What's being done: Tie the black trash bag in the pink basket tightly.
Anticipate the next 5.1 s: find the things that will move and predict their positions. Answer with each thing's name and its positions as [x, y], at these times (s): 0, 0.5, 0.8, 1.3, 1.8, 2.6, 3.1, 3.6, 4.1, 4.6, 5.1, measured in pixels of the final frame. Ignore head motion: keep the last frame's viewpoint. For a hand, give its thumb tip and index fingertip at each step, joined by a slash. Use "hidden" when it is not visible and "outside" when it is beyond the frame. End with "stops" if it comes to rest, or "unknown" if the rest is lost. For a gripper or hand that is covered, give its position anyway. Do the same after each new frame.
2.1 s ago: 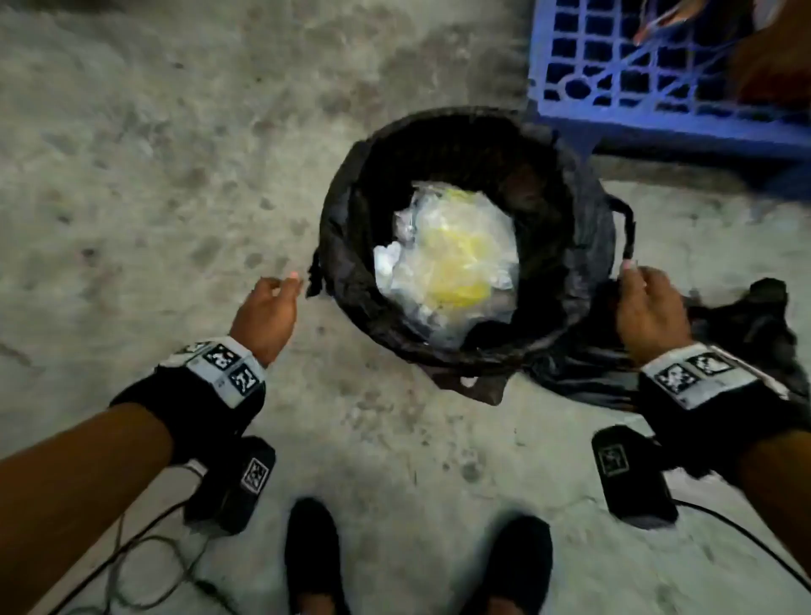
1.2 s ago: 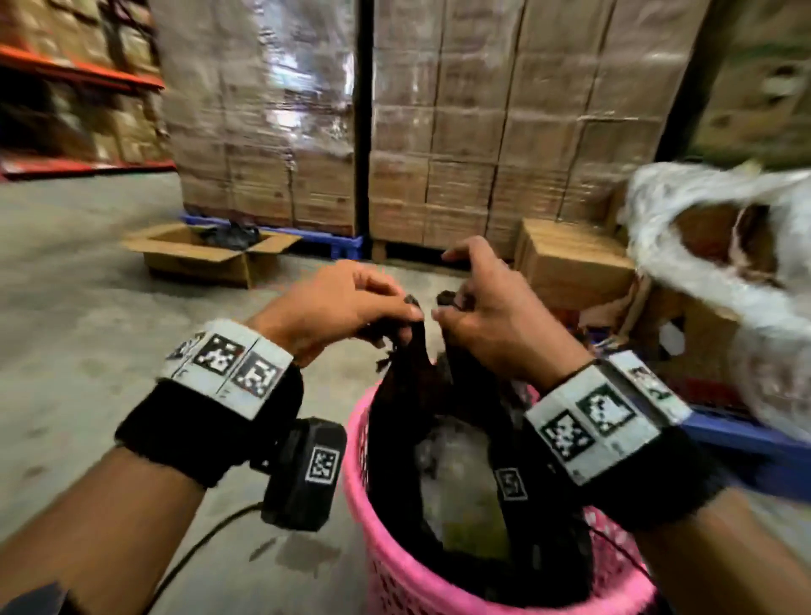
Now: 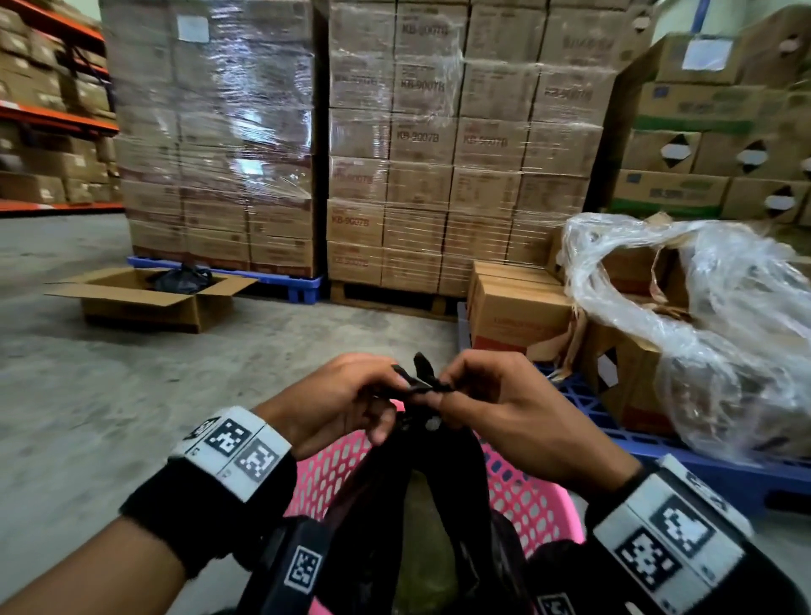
filled black trash bag: [421, 533] [421, 536] [414, 541] [415, 542] [411, 549] [415, 564] [413, 561] [409, 560] [414, 562] [404, 563] [413, 561]
left hand: [411, 384]/[413, 392] [426, 391]/[418, 421] [399, 413]/[383, 427] [399, 412]/[376, 411] [384, 411]/[377, 416] [409, 414]/[408, 435] [409, 427]/[393, 461] [405, 438]/[395, 450] [384, 438]/[376, 448] [392, 439]/[397, 454] [343, 464]/[327, 474]
right hand: [427, 390]/[434, 403] [424, 419]/[405, 414] [404, 432]/[393, 432] [410, 444]/[412, 407] [384, 442]/[397, 440] [413, 434]/[422, 451] [406, 468]/[397, 471] [411, 455]/[404, 463] [408, 469]/[410, 455] [393, 473]/[395, 467] [490, 561]/[481, 553]

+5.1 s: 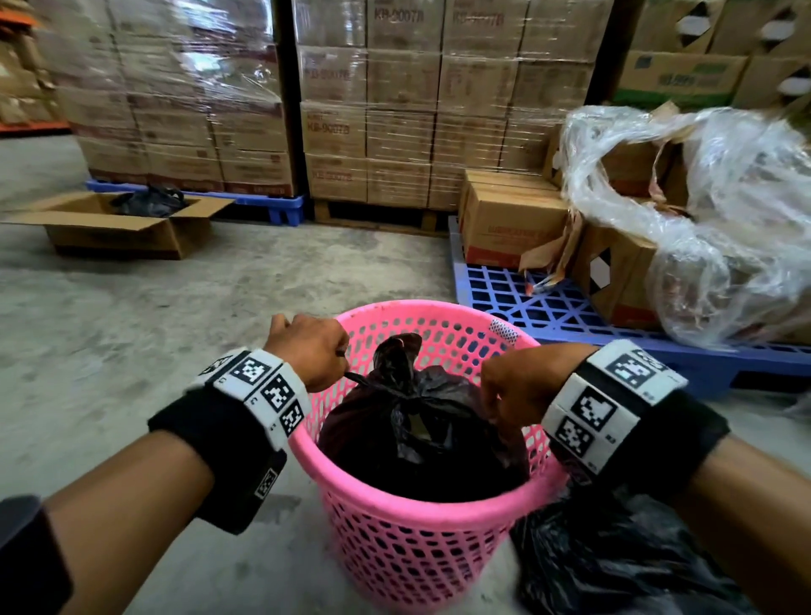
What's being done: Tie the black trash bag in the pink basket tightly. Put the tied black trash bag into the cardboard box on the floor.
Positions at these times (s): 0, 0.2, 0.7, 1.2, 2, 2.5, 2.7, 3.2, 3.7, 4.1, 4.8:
filled black trash bag: [421, 434] [421, 432] [416, 428] [413, 453] [418, 266] outside outside outside outside outside [97, 183]
left hand: [347, 357]/[332, 365] [380, 341]/[371, 339] [391, 357]/[380, 348] [406, 381]/[391, 365] outside unknown
right hand: [493, 428]/[485, 423] [458, 355]/[467, 366] [445, 446]/[431, 399] [469, 517]/[463, 520] outside outside outside outside outside outside [79, 101]/[96, 108]

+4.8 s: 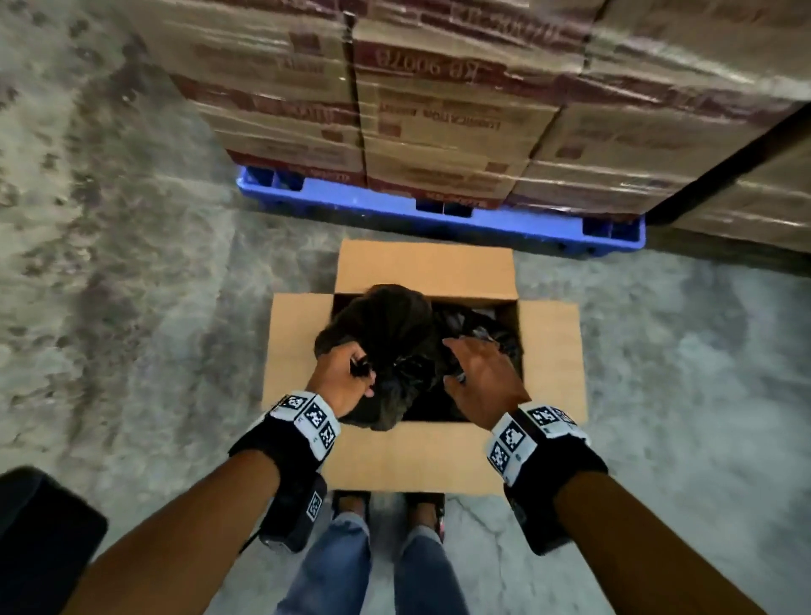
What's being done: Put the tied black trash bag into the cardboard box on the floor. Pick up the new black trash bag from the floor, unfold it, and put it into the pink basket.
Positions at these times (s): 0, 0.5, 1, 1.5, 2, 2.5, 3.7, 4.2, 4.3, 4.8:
left hand: [365, 378]/[365, 374] outside/[739, 483] unknown
right hand: [445, 375]/[447, 334] outside unknown

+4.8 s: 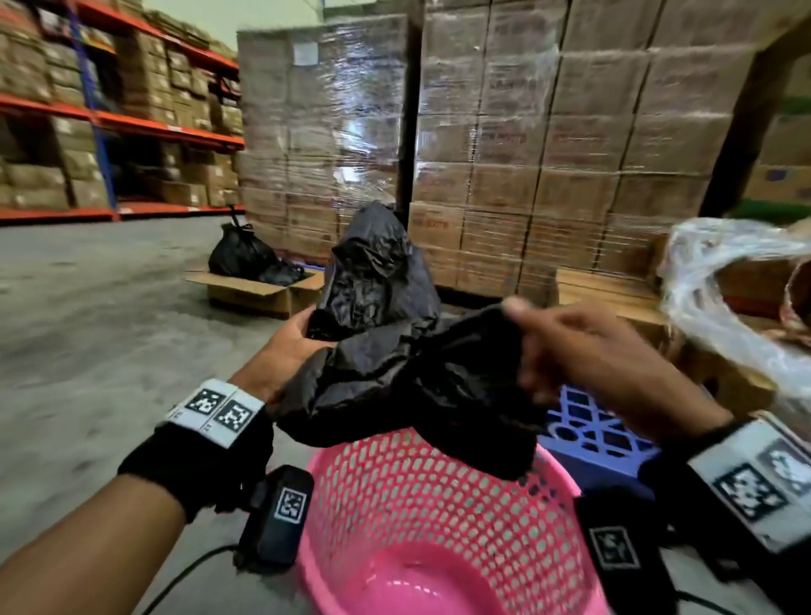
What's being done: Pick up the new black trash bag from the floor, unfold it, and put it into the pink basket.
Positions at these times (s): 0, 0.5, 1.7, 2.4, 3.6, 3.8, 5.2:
empty black trash bag: [405, 355] [442, 394] [414, 502] [442, 507] [473, 501] [471, 520] [500, 548]
left hand: [394, 342]/[362, 296] [431, 395]/[440, 351] [398, 467]/[414, 441] [411, 475]/[412, 474] [457, 583]/[460, 557] [447, 534]/[463, 547] [410, 574]/[447, 554]
right hand: [506, 299]/[519, 362] [449, 374]/[442, 359] [401, 451]/[397, 474] [500, 437]/[520, 449] [594, 440]/[595, 490] [587, 413]/[588, 461] [535, 535]/[542, 545]

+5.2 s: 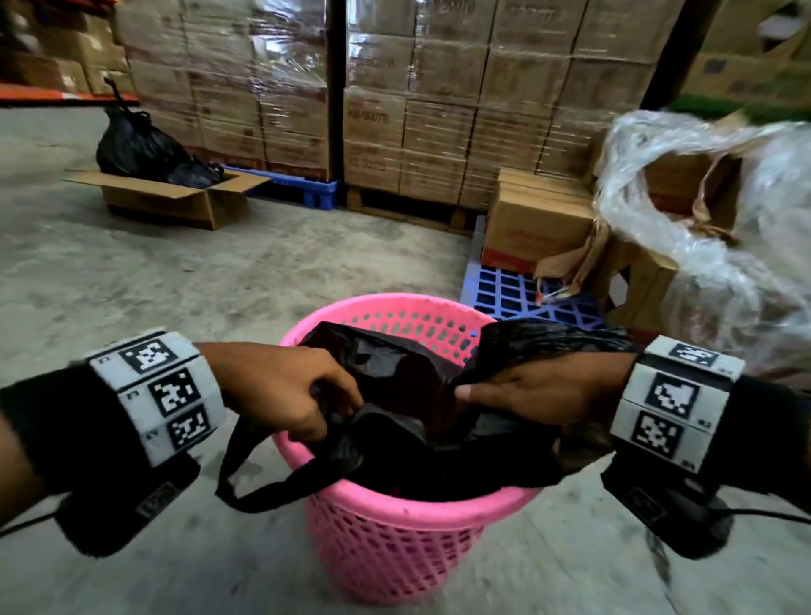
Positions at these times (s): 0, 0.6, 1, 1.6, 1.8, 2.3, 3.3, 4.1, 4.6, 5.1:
empty black trash bag: [424, 412] [413, 405] [432, 439] [426, 418] [427, 421] [426, 412] [427, 425] [412, 411] [410, 385] [401, 386]
left hand: [328, 436]/[370, 419] [293, 473]/[308, 494] [275, 533]/[301, 525] [227, 443]/[236, 429] [232, 461]/[240, 417] [336, 446]/[326, 454] [299, 402]/[292, 347] [319, 335]/[314, 335] [335, 307]/[324, 297] [301, 318]/[296, 329]
right hand: [453, 393]/[462, 404] [521, 430]/[520, 411] [563, 479]/[574, 441] [551, 441]/[592, 468] [562, 447]/[606, 472] [521, 476]/[534, 491] [531, 357]/[563, 389] [517, 340]/[511, 334] [464, 343]/[453, 300] [434, 332]/[439, 310]

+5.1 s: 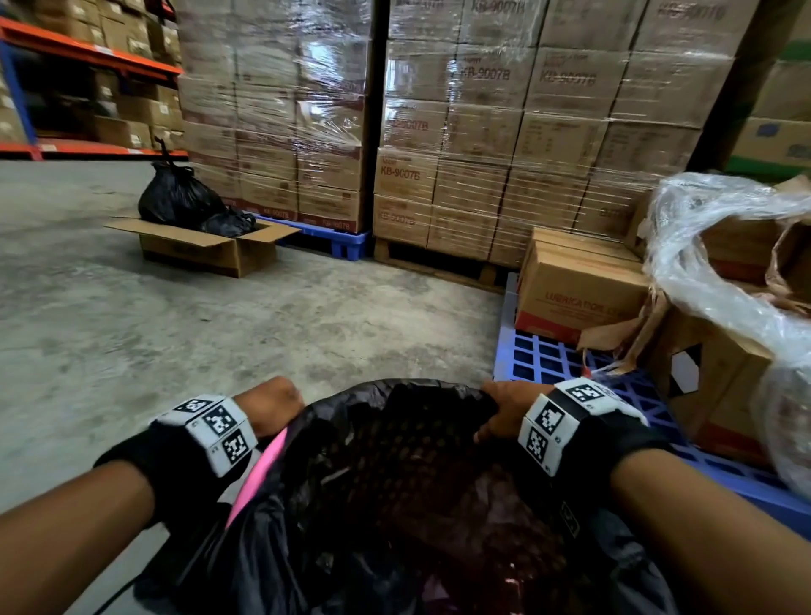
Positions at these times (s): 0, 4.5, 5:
empty black trash bag: [424, 507] [448, 554] [432, 545]
left hand: [306, 403]/[297, 421] [307, 444]/[331, 415] [304, 444]/[326, 423]

